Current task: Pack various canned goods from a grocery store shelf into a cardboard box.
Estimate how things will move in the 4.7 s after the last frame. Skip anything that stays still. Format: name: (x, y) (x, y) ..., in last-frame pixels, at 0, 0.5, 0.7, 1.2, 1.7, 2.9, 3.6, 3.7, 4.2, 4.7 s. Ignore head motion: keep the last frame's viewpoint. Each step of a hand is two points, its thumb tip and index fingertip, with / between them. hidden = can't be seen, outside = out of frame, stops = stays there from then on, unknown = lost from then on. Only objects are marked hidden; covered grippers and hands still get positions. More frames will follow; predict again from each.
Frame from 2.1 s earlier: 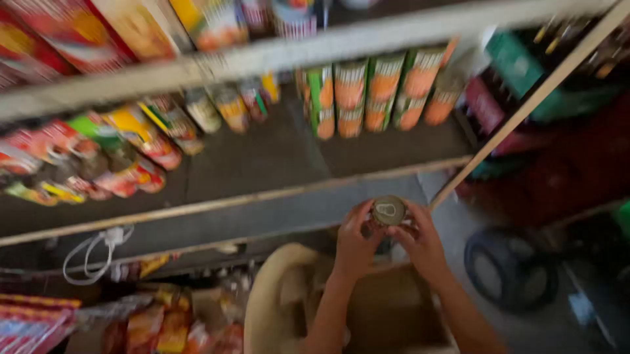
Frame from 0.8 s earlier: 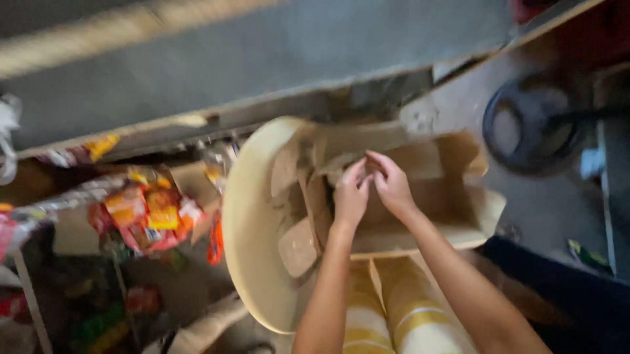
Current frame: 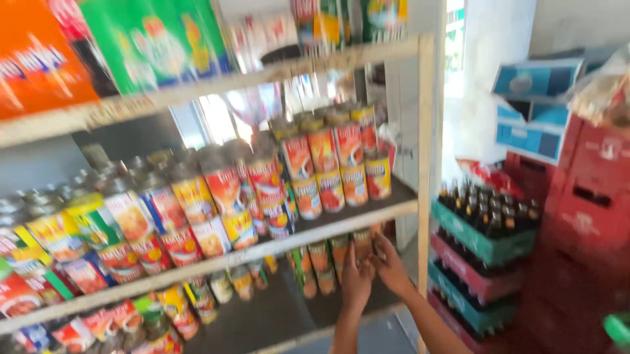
green and orange Fresca can: (363, 244) (360, 252) (368, 252) (367, 320) outside hidden hidden hidden hidden hidden
green and orange Fresca can: (340, 248) (340, 248) (340, 248) (340, 248) hidden hidden (348, 262) (349, 264) (348, 260) (365, 291)
left hand: (369, 260)/(351, 239) (365, 264)/(347, 244) (368, 265)/(358, 252) (373, 337)/(360, 317) outside outside (360, 280)/(346, 263) (357, 270)/(336, 255) (352, 266)/(329, 248) (373, 299)/(354, 283)
right hand: (371, 256)/(377, 233) (365, 254)/(368, 235) (368, 259)/(373, 233) (372, 343)/(373, 315) outside outside (358, 271)/(358, 256) (358, 258)/(359, 244) (347, 256)/(351, 236) (369, 304)/(366, 283)

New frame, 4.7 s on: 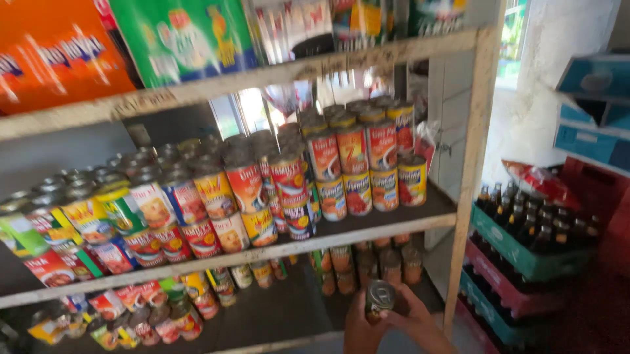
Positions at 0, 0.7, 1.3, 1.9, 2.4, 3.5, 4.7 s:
green and orange Fresca can: (379, 299) outside outside hidden hidden hidden hidden
green and orange Fresca can: (321, 261) (321, 261) (321, 261) (321, 261) (320, 258) (334, 262) (334, 262)
green and orange Fresca can: (327, 283) (327, 283) (327, 283) (327, 283) (324, 278) (332, 297) (332, 297)
green and orange Fresca can: (345, 281) (345, 281) (345, 281) (345, 281) (344, 274) (357, 298) (357, 298)
green and orange Fresca can: (367, 268) (367, 268) (367, 268) (367, 268) (367, 268) (367, 268) (380, 264)
green and orange Fresca can: (412, 265) (412, 265) (412, 265) (412, 265) (412, 265) (412, 265) (419, 253)
left hand: (389, 305)/(371, 285) outside outside outside/(356, 352) (335, 277)/(320, 265) (342, 308)/(314, 301) (392, 271)/(376, 253)
right hand: (385, 309)/(384, 286) outside outside outside/(392, 349) (336, 279)/(347, 249) (364, 292)/(368, 270) (395, 265)/(403, 250)

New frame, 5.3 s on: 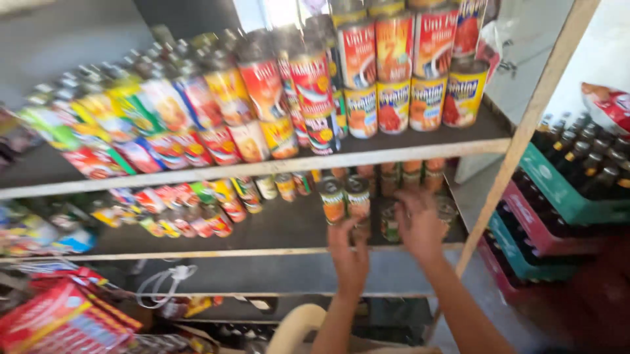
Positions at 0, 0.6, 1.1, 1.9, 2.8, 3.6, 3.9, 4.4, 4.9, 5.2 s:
green and orange Fresca can: (332, 200) (318, 203) (378, 332) outside hidden hidden hidden outside stops
green and orange Fresca can: (358, 198) (358, 198) (358, 198) (358, 198) (358, 198) (391, 196) (427, 259) outside outside outside
left hand: (361, 236)/(360, 220) (327, 212)/(314, 193) (370, 326)/(365, 304) (386, 347)/(387, 332) (363, 259)/(364, 243) (385, 208)/(371, 183) (414, 260)/(403, 233) outside/(408, 348) outside (396, 351)/(391, 334)
right hand: (399, 205)/(398, 192) (333, 218)/(334, 191) (372, 335)/(378, 309) outside/(390, 336) (369, 266)/(372, 243) (393, 211)/(402, 188) (423, 268)/(432, 243) outside/(418, 347) outside (399, 353)/(396, 338)

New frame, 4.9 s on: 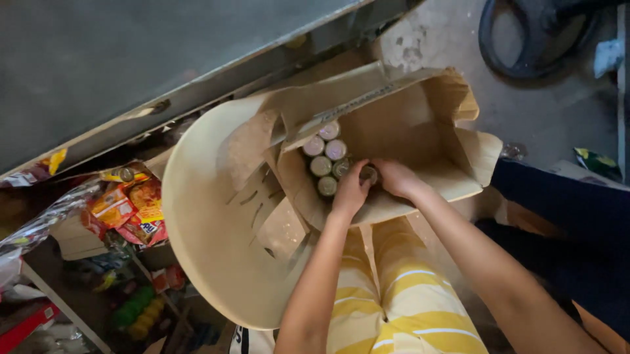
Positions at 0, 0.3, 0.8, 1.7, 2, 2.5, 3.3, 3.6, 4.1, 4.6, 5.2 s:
green and orange Fresca can: (368, 175) (368, 188) stops
green and orange Fresca can: hidden hidden hidden hidden (422, 151) (366, 168) (365, 184) stops
left hand: (369, 180)/(366, 158) (374, 169)/(361, 145) (357, 131)/(318, 43) unknown
right hand: (380, 177)/(369, 163) (376, 167)/(368, 146) (360, 111)/(347, 19) (400, 100)/outside (443, 176)/(455, 115) (377, 176)/(373, 158) (373, 179)/(367, 151) (379, 187)/(366, 121) unknown

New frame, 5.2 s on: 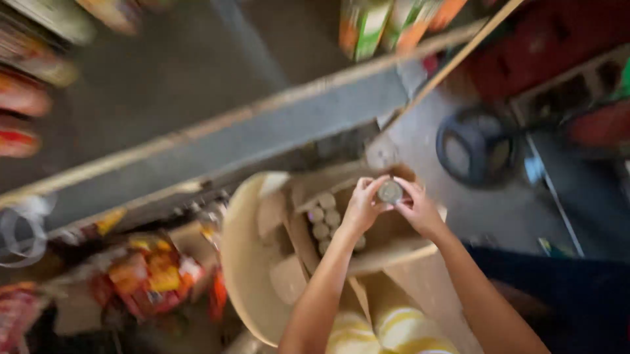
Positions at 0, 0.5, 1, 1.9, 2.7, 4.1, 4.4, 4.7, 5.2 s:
green and orange Fresca can: (390, 192) (357, 180) hidden hidden hidden hidden hidden hidden hidden
green and orange Fresca can: (364, 28) hidden hidden (380, 64) (478, 164) hidden hidden hidden hidden
green and orange Fresca can: (408, 24) (408, 24) (408, 24) (408, 24) (408, 24) (408, 24) (408, 24) (408, 24) (439, 69)
left hand: (394, 207)/(389, 177) (360, 189)/(352, 173) (361, 193)/(353, 178) (389, 62)/(364, 16) (472, 177)/(476, 139) (344, 202)/(339, 184) (373, 178)/(376, 155) (448, 109)/(448, 69) (460, 82)/(431, 42)
right hand: (394, 204)/(395, 179) (363, 189)/(360, 172) (363, 189)/(360, 178) (390, 90)/(411, 34) (447, 174)/(469, 139) (350, 201)/(349, 186) (384, 181)/(382, 157) (449, 116)/(464, 80) (459, 92)/(466, 55)

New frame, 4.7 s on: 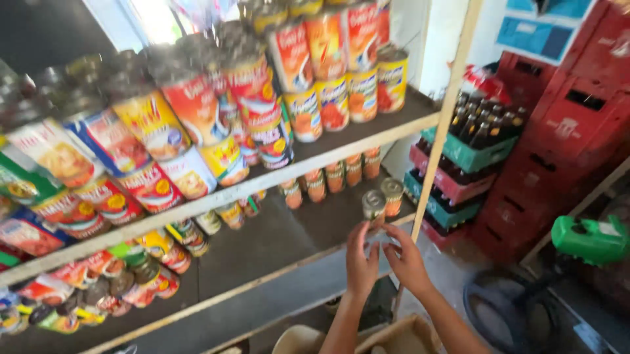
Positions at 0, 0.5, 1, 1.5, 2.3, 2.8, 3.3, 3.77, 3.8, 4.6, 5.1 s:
green and orange Fresca can: (374, 207) (374, 221) (385, 247) (401, 328) (391, 343) stops
green and orange Fresca can: (392, 197) (392, 197) (392, 197) (392, 197) (392, 197) (392, 197) (379, 205) (399, 248) (404, 255) (394, 340) (395, 345)
left hand: (375, 242)/(367, 222) (383, 226)/(361, 209) (397, 255)/(376, 234) (407, 344)/(393, 320) (387, 342)/(377, 322) (399, 242)/(390, 220) (387, 207)/(369, 191) (407, 254)/(395, 234) (408, 261)/(398, 241) (397, 344)/(391, 326) (390, 348)/(385, 334)
right hand: (385, 246)/(385, 225) (389, 232)/(387, 212) (393, 260)/(390, 234) (408, 344)/(403, 321) (384, 341)/(381, 326) (395, 241)/(394, 218) (390, 211)/(394, 190) (409, 245)/(406, 230) (412, 251)/(408, 238) (402, 344)/(395, 330) (403, 348)/(396, 340)

